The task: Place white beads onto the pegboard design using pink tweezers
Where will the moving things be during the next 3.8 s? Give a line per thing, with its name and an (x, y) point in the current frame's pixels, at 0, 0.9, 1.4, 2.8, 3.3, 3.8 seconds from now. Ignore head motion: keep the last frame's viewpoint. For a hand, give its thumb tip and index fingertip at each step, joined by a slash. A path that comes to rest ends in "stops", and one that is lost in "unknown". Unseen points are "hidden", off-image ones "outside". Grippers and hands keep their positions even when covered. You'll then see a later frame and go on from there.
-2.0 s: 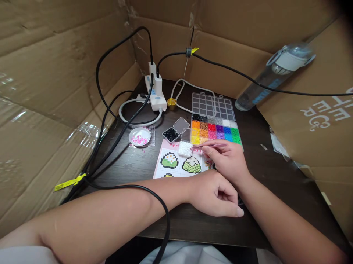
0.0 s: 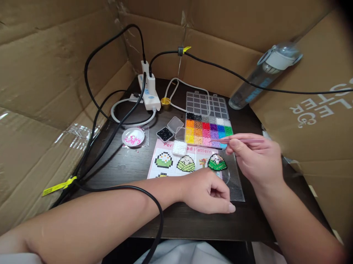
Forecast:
pink tweezers: (237, 139) (240, 153) stops
right hand: (228, 139)/(227, 139) (233, 152)/(231, 151) stops

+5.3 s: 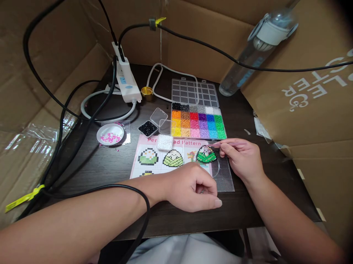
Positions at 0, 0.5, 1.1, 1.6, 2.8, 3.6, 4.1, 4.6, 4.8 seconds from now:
pink tweezers: (226, 144) (227, 144) (247, 135) (248, 130) (188, 142) (188, 142) (244, 139) (231, 144) (230, 144)
left hand: (223, 207)/(210, 206) (223, 206)/(210, 207) (222, 208)/(208, 207) (224, 214)/(211, 208) (223, 215)/(209, 207) (224, 213)/(210, 207) (222, 210)/(209, 207) stops
right hand: (219, 144)/(218, 143) (220, 144)/(219, 143) (250, 132)/(247, 131) (242, 132)/(243, 126) (180, 145)/(177, 143) (181, 145)/(178, 144) (231, 137)/(231, 136) (221, 143)/(221, 141) (219, 143)/(220, 141)

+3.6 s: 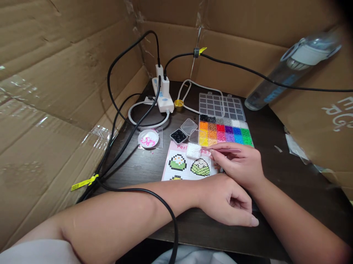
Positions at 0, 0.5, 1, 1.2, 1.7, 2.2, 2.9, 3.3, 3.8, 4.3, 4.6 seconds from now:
pink tweezers: (221, 150) (282, 153) (264, 157) (263, 157) stops
left hand: (262, 229)/(243, 221) (260, 226)/(243, 220) (260, 222)/(243, 219) stops
right hand: (213, 152)/(210, 151) (266, 150)/(266, 149) (253, 156)/(253, 153) (251, 155)/(251, 153) (250, 157)/(250, 154) stops

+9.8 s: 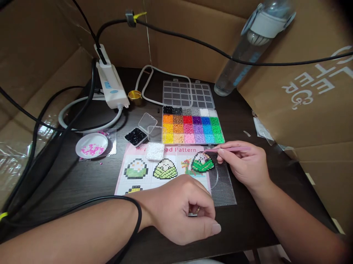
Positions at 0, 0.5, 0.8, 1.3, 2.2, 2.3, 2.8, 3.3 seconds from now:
pink tweezers: (228, 150) (202, 151) (180, 151) stops
left hand: (219, 232)/(208, 235) (224, 245)/(206, 232) (224, 247)/(207, 233) (223, 241)/(208, 230) stops

